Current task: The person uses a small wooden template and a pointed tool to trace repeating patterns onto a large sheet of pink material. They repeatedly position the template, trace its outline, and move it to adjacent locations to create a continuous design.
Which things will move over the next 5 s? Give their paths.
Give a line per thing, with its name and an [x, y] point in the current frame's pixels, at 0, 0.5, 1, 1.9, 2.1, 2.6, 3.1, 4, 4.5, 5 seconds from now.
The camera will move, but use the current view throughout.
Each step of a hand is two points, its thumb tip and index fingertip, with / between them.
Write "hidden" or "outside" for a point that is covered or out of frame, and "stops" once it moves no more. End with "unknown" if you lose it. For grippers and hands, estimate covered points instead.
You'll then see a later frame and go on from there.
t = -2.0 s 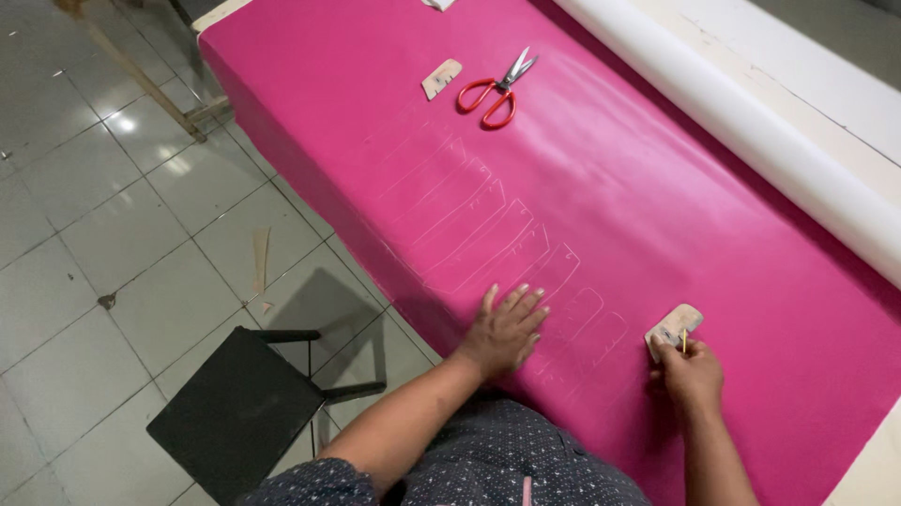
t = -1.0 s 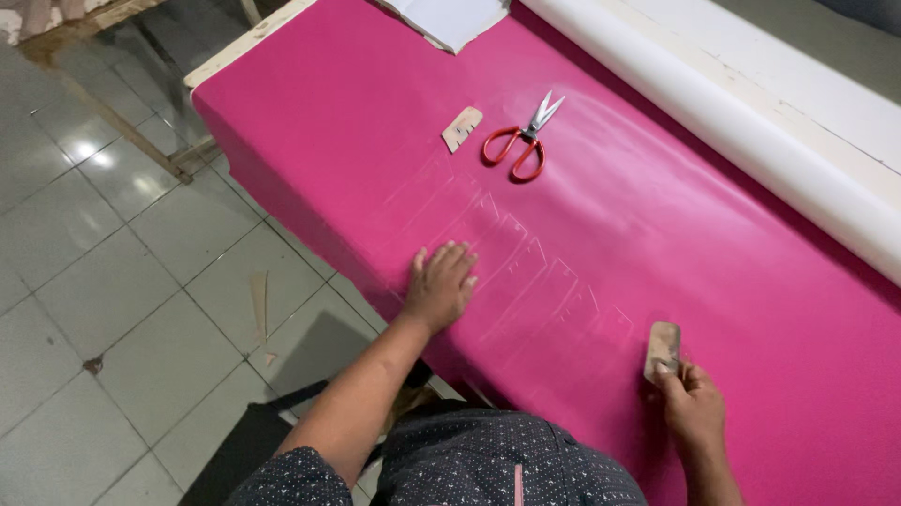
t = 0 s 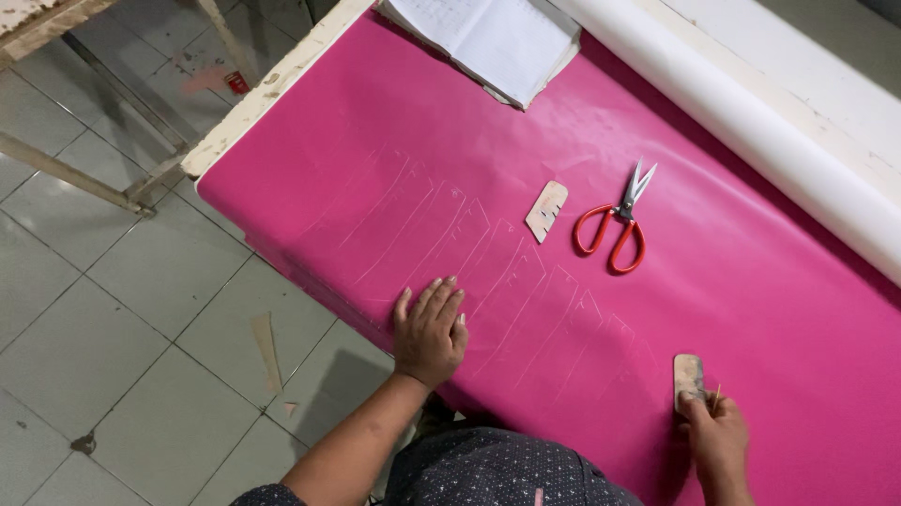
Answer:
notched wooden template with dark smudges: [688, 382] [689, 381] [686, 381] [680, 385] [677, 383] [663, 352] [636, 329] stops
pale notched wooden template: [546, 211] [546, 211] [546, 211] [546, 198] [540, 201] [544, 205] [580, 318] [705, 482] outside outside
thin pointed tracing tool: [717, 396] [723, 395] [711, 392] [688, 395] [684, 392] [673, 360] [633, 416] [724, 491] outside outside
left hand: [458, 319]/[457, 293] [460, 318]/[459, 291] [457, 315]/[455, 288] [533, 215]/[533, 207] [526, 215]/[515, 188] [544, 227]/[521, 197] [579, 285]/[590, 309] [678, 452]/[697, 444] [659, 429]/[661, 417] outside
right hand: [687, 392]/[693, 393] [689, 394]/[699, 395] [682, 389]/[691, 391] [675, 401]/[683, 397] [674, 396]/[682, 393] [666, 371]/[667, 365] [623, 421]/[611, 418] [701, 497]/[700, 497] outside outside

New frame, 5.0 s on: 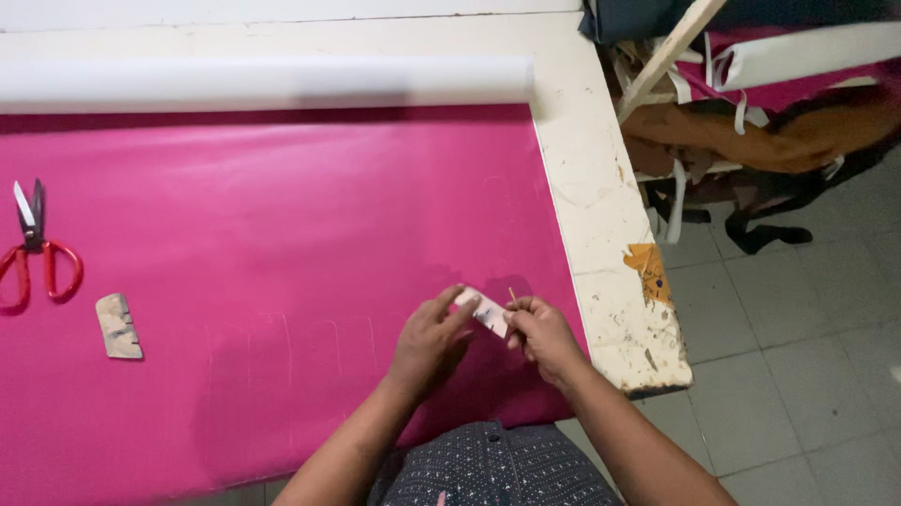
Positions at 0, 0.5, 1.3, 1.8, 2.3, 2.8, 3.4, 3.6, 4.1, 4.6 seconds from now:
pale notched wooden template: [486, 312] [513, 297] [482, 264] stops
thin pointed tracing tool: [514, 298] [537, 293] [501, 270] stops
left hand: [466, 328]/[468, 301] [498, 289]/[498, 278] [472, 292]/[460, 254] [468, 290]/[459, 253] [468, 291]/[460, 254] [468, 292]/[459, 254] [468, 292]/[460, 253] [468, 291]/[460, 252] [469, 290]/[459, 251] [470, 290]/[467, 257]
right hand: [511, 310]/[507, 306] [524, 307]/[520, 302] [503, 289]/[492, 262] [506, 293]/[489, 261] stops

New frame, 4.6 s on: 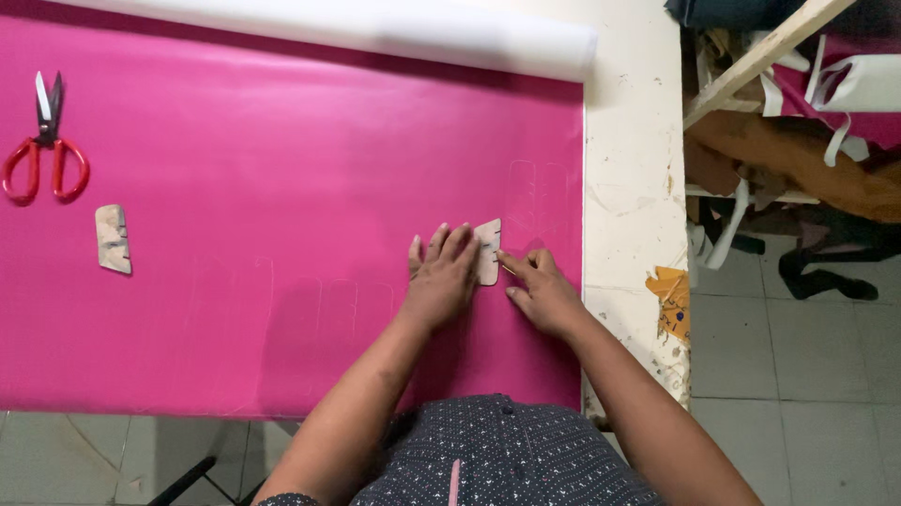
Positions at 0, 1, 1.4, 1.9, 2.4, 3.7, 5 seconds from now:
thin pointed tracing tool: [508, 266] [476, 249] [484, 221] [509, 217] [512, 228] [509, 275] [506, 245]
left hand: [472, 277]/[477, 241] [501, 295]/[487, 263] [502, 289]/[486, 254] [491, 275]/[495, 275] [484, 273]/[493, 272] [474, 272]/[485, 257] [479, 271]/[480, 263]
right hand: [508, 293]/[500, 252] [474, 243]/[478, 241] [483, 216]/[486, 213] [511, 214]/[516, 211] [517, 226]/[517, 221] [514, 275]/[517, 269] [507, 245]/[508, 241]

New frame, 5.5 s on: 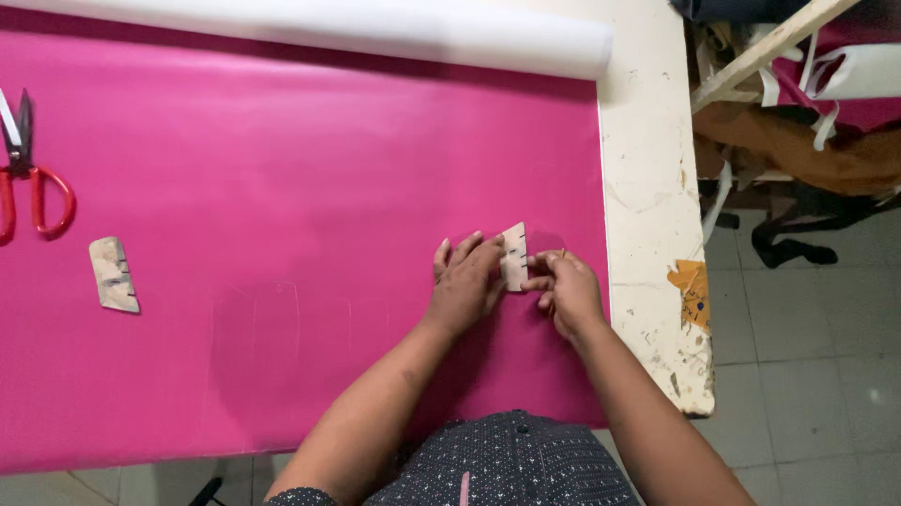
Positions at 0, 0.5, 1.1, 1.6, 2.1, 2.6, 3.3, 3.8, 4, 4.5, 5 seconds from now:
pale notched wooden template: [514, 259] [480, 266] [478, 261] [477, 260] [477, 260] [478, 259] [479, 255] stops
thin pointed tracing tool: [552, 257] [510, 282] [504, 282] [503, 282] [504, 283] [504, 282] [473, 267] [476, 258] [473, 257] [474, 239] [476, 221]
left hand: [499, 280]/[499, 254] [467, 286]/[462, 249] [465, 280]/[463, 242] [467, 283]/[465, 247] [467, 284]/[465, 249] [468, 284]/[466, 247] [496, 315]/[484, 289] [497, 315]/[483, 272] [499, 314]/[478, 270] [497, 309]/[478, 269] [496, 304]/[490, 283]
right hand: [553, 255]/[538, 256] [507, 293]/[498, 265] [501, 303]/[495, 264] [500, 305]/[495, 265] [499, 306]/[494, 264] [499, 305]/[495, 263] [476, 261]/[476, 258] [477, 255]/[480, 254] [476, 249]/[477, 249] [477, 235]/[481, 232] [476, 218]/[481, 217]

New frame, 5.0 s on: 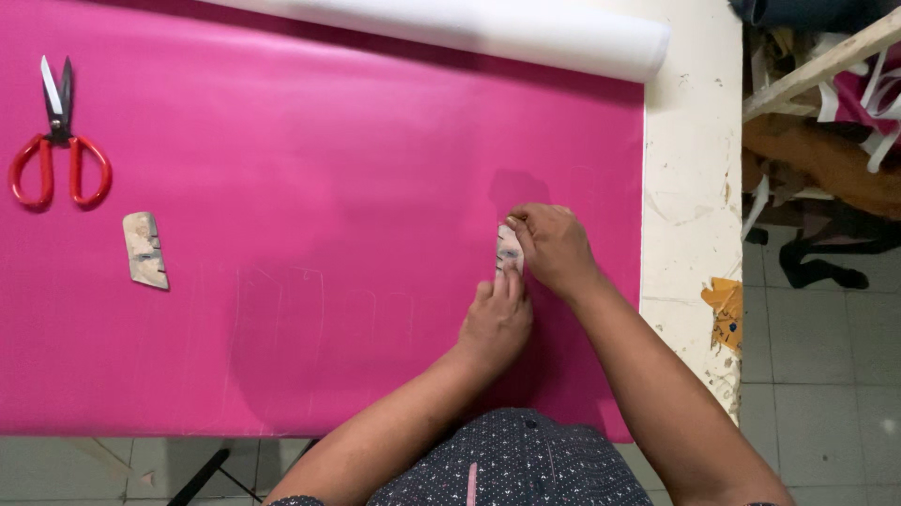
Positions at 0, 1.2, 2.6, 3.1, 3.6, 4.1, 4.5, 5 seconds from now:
pale notched wooden template: [508, 252] [510, 259] [510, 260] [476, 258] stops
thin pointed tracing tool: [508, 222] [528, 294] [552, 309] [522, 282] [505, 288] stops
left hand: [520, 307]/[515, 285] [491, 289]/[501, 278] [494, 281]/[499, 267] [449, 273]/[442, 246] [458, 281]/[457, 246] stops
right hand: [509, 219]/[513, 218] [532, 299]/[535, 295] [556, 258]/[542, 261] [517, 285]/[507, 268] [506, 306]/[489, 271] [502, 309]/[489, 272] stops

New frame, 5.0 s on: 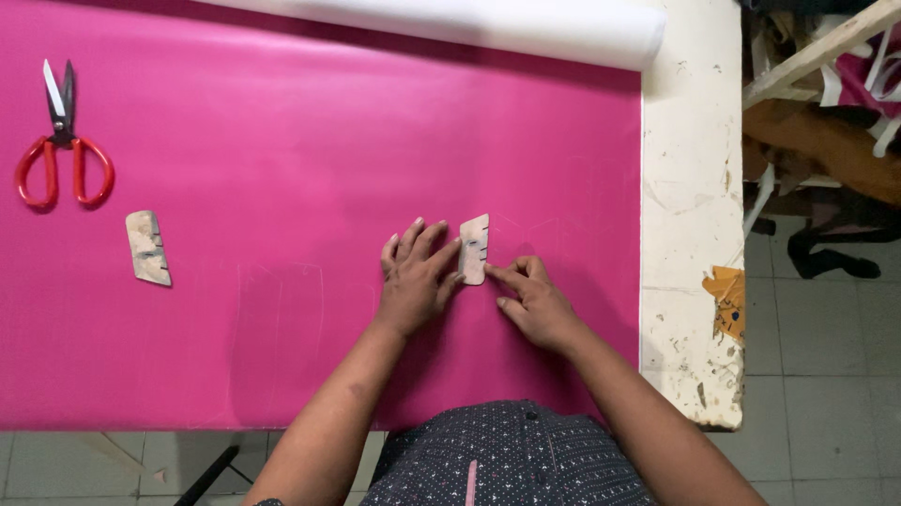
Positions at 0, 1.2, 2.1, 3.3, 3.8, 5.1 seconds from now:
thin pointed tracing tool: [503, 282] [464, 231] [496, 223] [498, 248] [497, 259] [496, 242]
left hand: [461, 277]/[459, 242] [496, 300]/[476, 260] [473, 269]/[478, 268] [466, 269]/[469, 267] [456, 273]/[467, 272] [463, 276]/[458, 277]
right hand: [501, 304]/[488, 266] [463, 228]/[465, 225] [499, 222]/[503, 219] [505, 248]/[504, 244] [504, 264]/[503, 259] [502, 242]/[500, 238]

